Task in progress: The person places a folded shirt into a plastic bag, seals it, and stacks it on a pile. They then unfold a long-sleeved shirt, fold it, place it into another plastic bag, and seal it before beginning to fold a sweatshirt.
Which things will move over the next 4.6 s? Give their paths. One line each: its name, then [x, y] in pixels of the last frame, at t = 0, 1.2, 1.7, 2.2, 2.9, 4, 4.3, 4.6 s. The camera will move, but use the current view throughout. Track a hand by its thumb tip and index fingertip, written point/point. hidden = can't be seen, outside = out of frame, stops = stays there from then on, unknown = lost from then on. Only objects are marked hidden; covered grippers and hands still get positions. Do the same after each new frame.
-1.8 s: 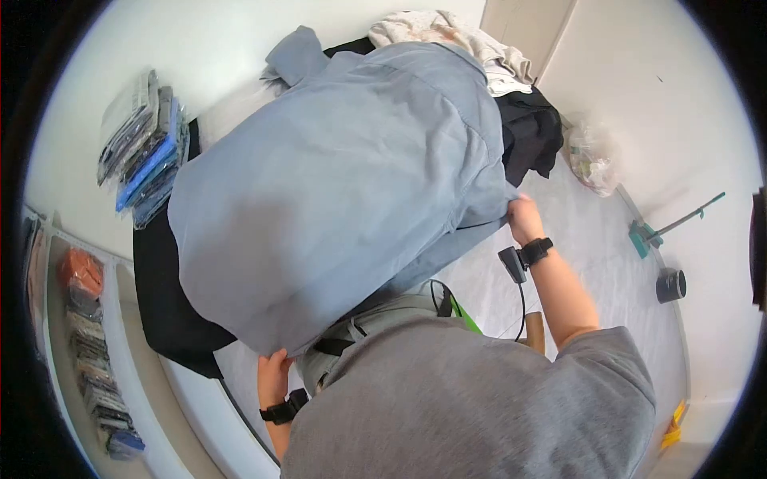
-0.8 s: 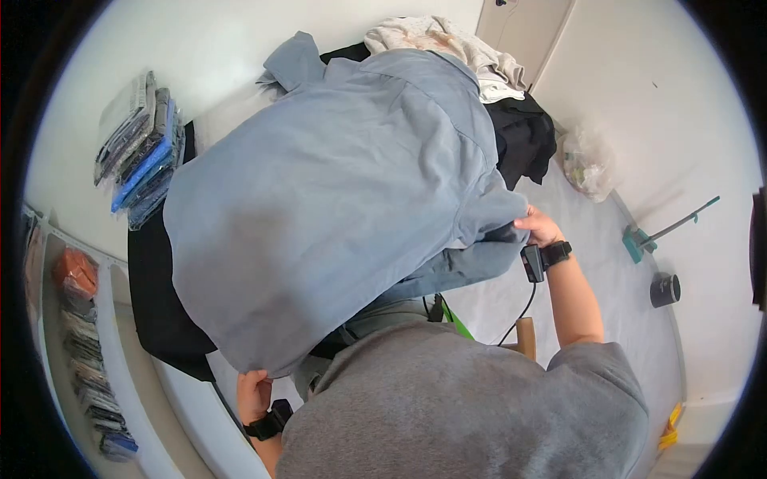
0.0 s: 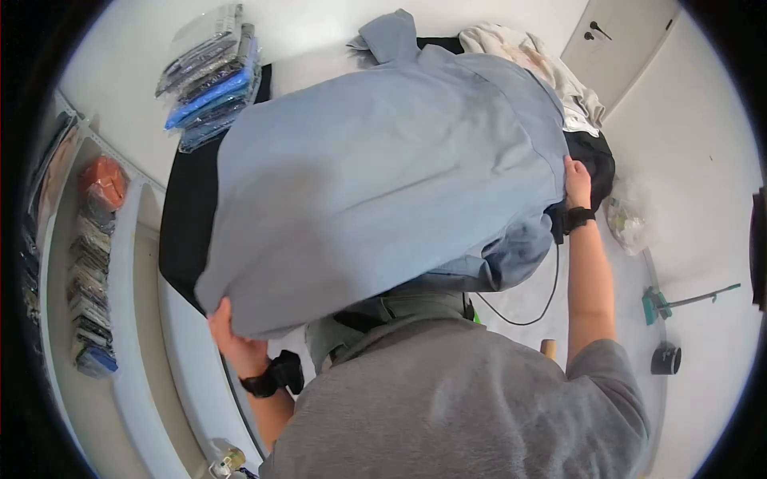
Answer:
blue-gray long-sleeved shirt: [383, 180] [352, 203] [299, 198] [297, 193] [286, 186] [383, 178] [392, 173] [394, 176]
left hand: [230, 297]/[228, 284] [312, 295]/[313, 248] [284, 323]/[280, 295] [230, 264]/[226, 231] [215, 281]/[221, 274] [213, 293]/[217, 281] [209, 292]/[217, 280] [210, 296]/[219, 287]
right hand: [566, 156]/[562, 169] [225, 179]/[234, 156] [215, 158]/[195, 160] [220, 142]/[212, 150] [216, 157]/[219, 143] [491, 250]/[483, 230] [511, 234]/[502, 219] [557, 259]/[538, 250]

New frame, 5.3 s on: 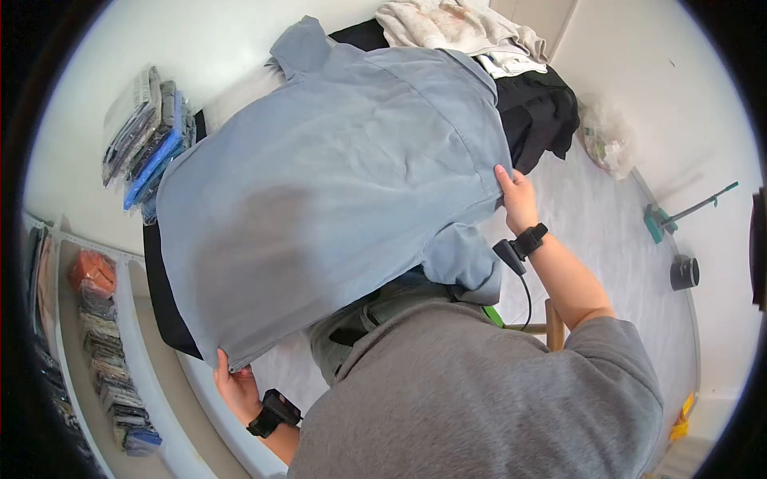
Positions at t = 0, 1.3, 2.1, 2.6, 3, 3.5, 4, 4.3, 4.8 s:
blue-gray long-sleeved shirt: [336, 189] [291, 168] [305, 165] [293, 154] [315, 141] [358, 122] [381, 116] [365, 122] [296, 153]
left hand: [216, 352]/[222, 347] [172, 266]/[185, 249] [181, 266]/[193, 252] [182, 265]/[193, 251] [164, 202]/[172, 186] [372, 80]/[379, 73] [350, 67]/[344, 64] [273, 70]/[269, 67] [172, 247]/[170, 245]
right hand: [497, 169]/[491, 170] [424, 88]/[411, 93] [425, 216]/[427, 208] [367, 28]/[362, 43] [512, 111]/[488, 100] [510, 121]/[491, 116] [489, 114]/[497, 123] stops

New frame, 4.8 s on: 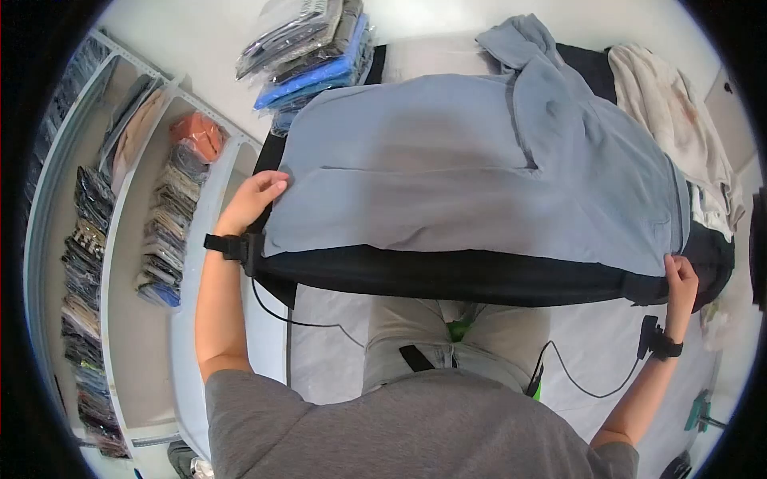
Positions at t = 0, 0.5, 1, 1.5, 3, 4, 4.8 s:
blue-gray long-sleeved shirt: [479, 174] [468, 170] [448, 174] [461, 173] [524, 172] [518, 171] [499, 175]
left hand: [286, 185]/[286, 178] [291, 183]/[282, 197] [255, 215]/[262, 217] [275, 214]/[275, 194] [540, 72]/[554, 63] [417, 16]/[422, 7] [301, 190]/[317, 175]
right hand: [668, 258]/[672, 275] [669, 256]/[671, 272] [675, 250]/[675, 265] [672, 251]/[674, 266] [658, 248]/[662, 240] [656, 245]/[660, 236] [663, 257]/[663, 243]

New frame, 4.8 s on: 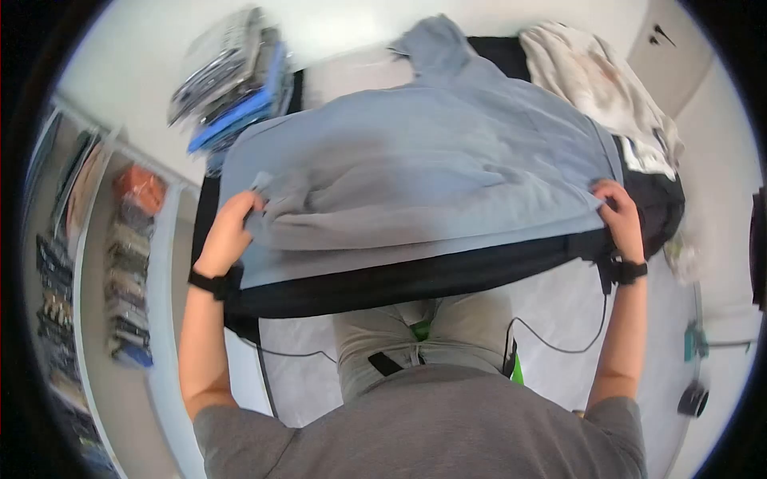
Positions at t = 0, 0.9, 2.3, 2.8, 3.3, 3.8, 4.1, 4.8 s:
blue-gray long-sleeved shirt: [425, 174] [413, 175] [415, 185] [415, 185] [415, 185] [409, 189] [391, 186] [408, 217]
left hand: [241, 226]/[253, 208] [212, 268]/[216, 255] [284, 260]/[267, 218] [282, 265]/[264, 220] [225, 158]/[226, 134] [248, 128]/[252, 122] [227, 141]/[229, 133] [229, 183]/[240, 172]
right hand: [604, 210]/[600, 198] [601, 209]/[599, 198] [529, 209]/[543, 178] [483, 198]/[492, 155] [479, 74]/[481, 70] [465, 61]/[478, 58] [486, 23]/[485, 28] [516, 78]/[532, 100]

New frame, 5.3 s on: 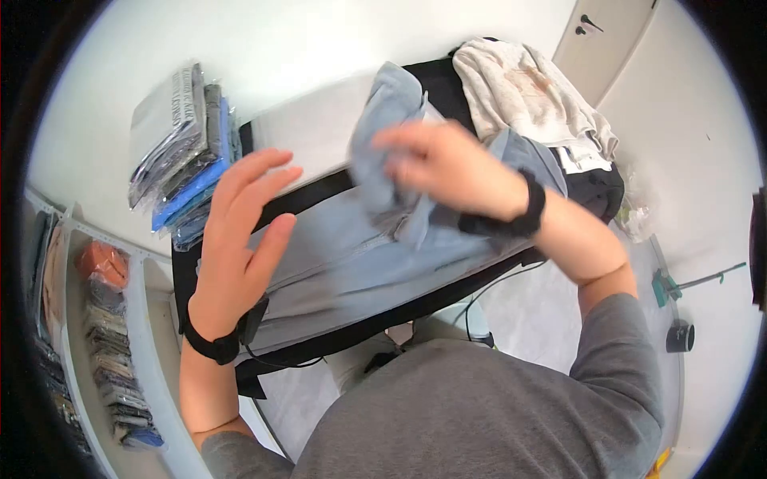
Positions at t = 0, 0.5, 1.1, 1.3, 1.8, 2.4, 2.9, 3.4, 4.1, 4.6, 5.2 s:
blue-gray long-sleeved shirt: [372, 245] [391, 240] [397, 243] [397, 248] [393, 254] [375, 246] [351, 248] [370, 251] [378, 253] [392, 245] [403, 238]
left hand: [284, 217]/[295, 176] [374, 333]/[399, 282] [335, 370]/[359, 355] [321, 389]/[331, 380] [219, 403]/[206, 401] [177, 305]/[190, 296] [175, 286]/[163, 268] [201, 283]/[199, 300] [193, 296]/[191, 291] [368, 255]/[376, 217] [405, 260]/[420, 242]
right hand: [406, 172]/[387, 151] [519, 151]/[494, 133] [524, 164]/[512, 156] [524, 163]/[505, 148] [524, 165]/[503, 150] [524, 162]/[505, 149] [510, 150]/[510, 151] [509, 151]/[510, 153] [505, 155]/[505, 153] [464, 147]/[474, 151] [467, 154]/[472, 149]

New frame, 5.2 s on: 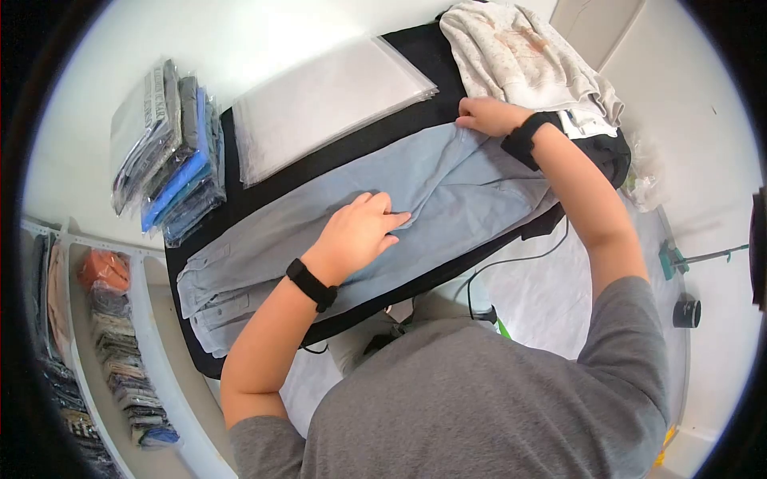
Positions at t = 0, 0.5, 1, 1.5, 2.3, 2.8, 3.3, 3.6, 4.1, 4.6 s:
blue-gray long-sleeved shirt: [389, 216] [342, 243] [315, 252] [323, 246] [305, 254] [377, 212] [389, 207] [367, 232] [387, 230] [392, 212]
left hand: [393, 239]/[408, 219] [309, 275]/[299, 236] [188, 309]/[193, 319] [189, 295]/[202, 295] [158, 280]/[178, 264] [373, 244]/[369, 225] [330, 288]/[317, 246] [339, 291]/[331, 250] [342, 292]/[334, 254] [343, 293]/[336, 254]
right hand: [458, 120]/[463, 114] [395, 214]/[391, 174] [327, 271]/[297, 240] [320, 306]/[300, 274] [285, 313]/[269, 273] [391, 179]/[363, 193] [367, 212]/[354, 191] [348, 185]/[339, 150] [267, 194]/[278, 188] [375, 251]/[356, 215]

